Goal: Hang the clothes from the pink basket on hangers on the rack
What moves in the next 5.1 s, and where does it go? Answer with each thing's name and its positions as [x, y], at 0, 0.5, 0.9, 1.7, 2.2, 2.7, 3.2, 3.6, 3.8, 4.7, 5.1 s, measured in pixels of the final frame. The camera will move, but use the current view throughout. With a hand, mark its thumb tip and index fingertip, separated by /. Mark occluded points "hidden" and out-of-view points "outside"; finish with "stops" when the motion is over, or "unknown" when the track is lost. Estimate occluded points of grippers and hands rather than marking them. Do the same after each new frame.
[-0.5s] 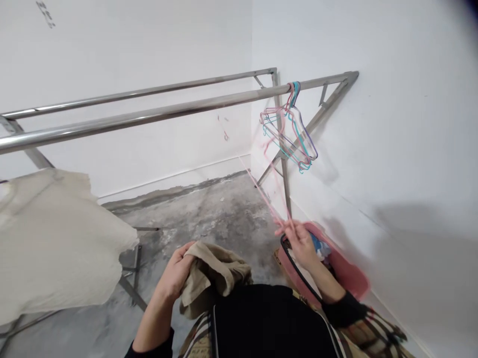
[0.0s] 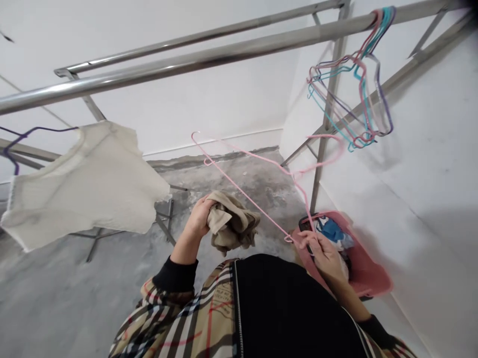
khaki collared shirt: [233, 222] [237, 219] [238, 226] [254, 227] [249, 219] [250, 219] [238, 215] [237, 211] [238, 215] [242, 224] [247, 222]
pink hanger: [269, 181] [286, 238] [288, 235] [281, 226] [278, 222] [276, 215] [286, 193] [273, 185] [275, 198] [296, 244] [300, 208]
left hand: [223, 199]/[223, 198] [227, 201]/[228, 204] [231, 208]/[232, 209] [251, 213]/[258, 203] [242, 202]/[242, 198] [238, 195]/[240, 192] [229, 187]/[230, 182] [211, 185]/[213, 181] [217, 192]/[218, 188] [221, 188]/[223, 188] [237, 202]/[240, 203]
right hand: [308, 237]/[302, 242] [307, 239]/[299, 242] [309, 236]/[302, 240] [289, 219]/[286, 229] [290, 209]/[285, 219] [291, 206]/[290, 200] [271, 214]/[276, 206] [279, 215]/[275, 211] [298, 211]/[295, 208] [320, 238]/[317, 250] [277, 222]/[286, 217]

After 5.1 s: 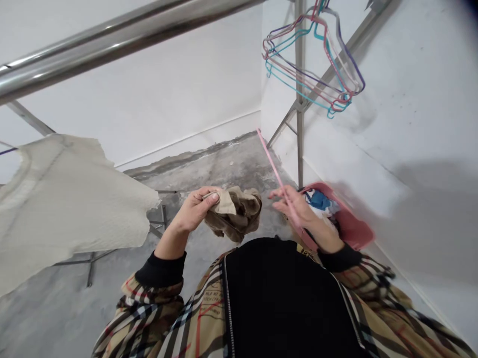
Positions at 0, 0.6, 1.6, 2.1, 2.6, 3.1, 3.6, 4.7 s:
khaki collared shirt: [233, 212] [259, 216] [234, 214] [237, 209] [248, 213] [226, 219] [218, 217] [228, 212]
pink hanger: [282, 187] [265, 187] [299, 213] [266, 217] [282, 209] [264, 199] [253, 189] [224, 187]
left hand: [217, 194]/[223, 194] [242, 221]/[239, 201] [223, 195]/[227, 195] [238, 201]/[241, 199] [241, 214]/[248, 203] [209, 203]/[221, 196] [194, 200]/[203, 191] [182, 206]/[184, 201]
right hand: [263, 206]/[271, 199] [258, 194]/[264, 196] [317, 212]/[316, 219] [269, 218]/[277, 227] [266, 210]/[264, 212] [288, 194]/[284, 191] [262, 209]/[258, 195] unknown

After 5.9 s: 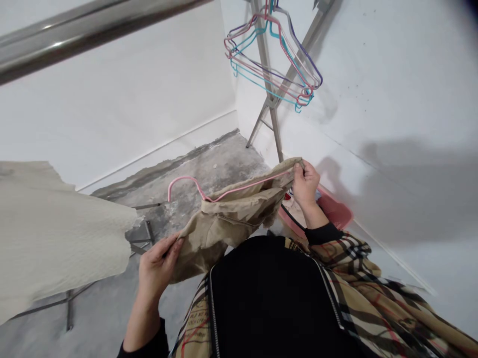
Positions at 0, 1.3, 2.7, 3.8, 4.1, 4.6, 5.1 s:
pink hanger: [211, 199] [221, 198] [246, 189] [219, 199] [229, 197] [237, 190] [246, 190]
left hand: [180, 243]/[183, 235] [187, 223]/[190, 222] [178, 216]/[178, 206] [176, 220]/[180, 215] [183, 215]/[187, 209] [164, 215]/[165, 210] [173, 218]/[176, 218]
right hand: [297, 164]/[292, 162] [254, 190]/[254, 194] [270, 187]/[261, 185] [280, 180]/[272, 170] [263, 190]/[262, 191] [273, 184]/[266, 184] [268, 182]/[263, 185]

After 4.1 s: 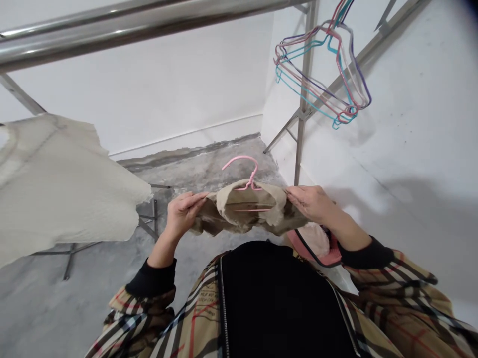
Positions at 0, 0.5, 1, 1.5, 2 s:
khaki collared shirt: [246, 211] [250, 211] [247, 211] [245, 209] [224, 204]
pink hanger: [250, 194] [260, 189] [270, 191] [250, 188] [198, 145]
left hand: [204, 200]/[208, 196] [185, 196]/[187, 191] [193, 200]/[196, 201] [161, 193]/[168, 197] [161, 202]/[156, 199]
right hand: [287, 196]/[283, 196] [299, 192]/[291, 190] [295, 188]/[287, 191] [310, 201]/[303, 201] [263, 173]/[255, 171]

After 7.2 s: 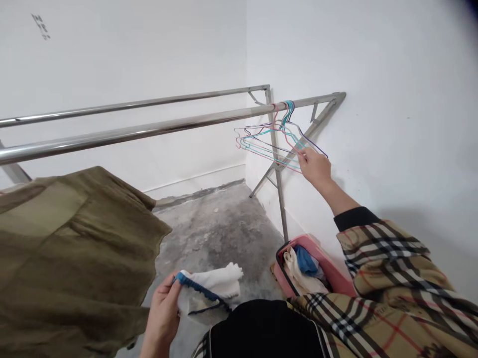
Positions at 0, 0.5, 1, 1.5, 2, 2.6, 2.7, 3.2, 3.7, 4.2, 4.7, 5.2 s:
pink hanger: [278, 144] [263, 195] [243, 265] [232, 263] [237, 244] [246, 248] [241, 249] [212, 254] [202, 249] [226, 239] [237, 234] [207, 189]
white top with blue trim: [209, 286] [200, 276] [199, 264] [214, 276] [219, 271] [217, 277] [218, 276] [215, 268] [214, 264] [240, 258] [239, 261] [231, 223]
left hand: [189, 277]/[188, 275] [186, 251]/[190, 252] [182, 243]/[187, 236] [216, 258]/[220, 245] [200, 254]/[208, 243] [202, 259]/[211, 246] [198, 260]/[206, 247] [173, 265]/[180, 254] [179, 265]/[180, 256] [174, 270]/[172, 254] [144, 258]/[146, 252] [187, 279]/[186, 268]

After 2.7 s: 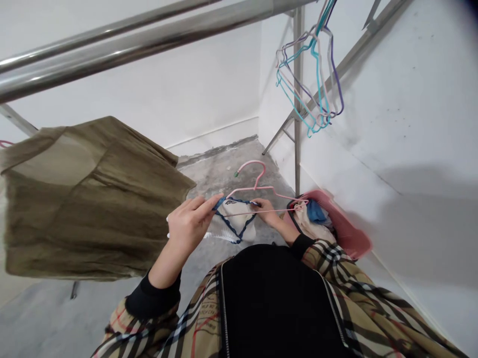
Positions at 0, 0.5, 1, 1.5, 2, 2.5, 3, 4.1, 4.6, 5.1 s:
pink hanger: [255, 197] [226, 201] [216, 197] [239, 188] [251, 184] [215, 134] [118, 111] hidden hidden hidden
white top with blue trim: [233, 221] [230, 214] [229, 212] [252, 207] [251, 209] [244, 176] [204, 161] [164, 175] stops
cream garment: [314, 227] [314, 227] [314, 227] [314, 227] [314, 227] [314, 227] [314, 227] [314, 227] [325, 209] [331, 200]
left hand: [213, 206]/[220, 195] [191, 210]/[196, 201] [196, 210]/[196, 203] [192, 214]/[188, 201] [164, 204]/[166, 200] [205, 221]/[203, 213] [200, 235]/[201, 228] [252, 225]/[246, 223] [281, 221]/[272, 223] [294, 217]/[287, 215]
right hand: [249, 205]/[249, 206] [280, 194]/[278, 190] [280, 199]/[276, 183] [298, 194]/[294, 193] [307, 194]/[302, 193] [276, 165]/[274, 162] [181, 139]/[182, 139] unknown

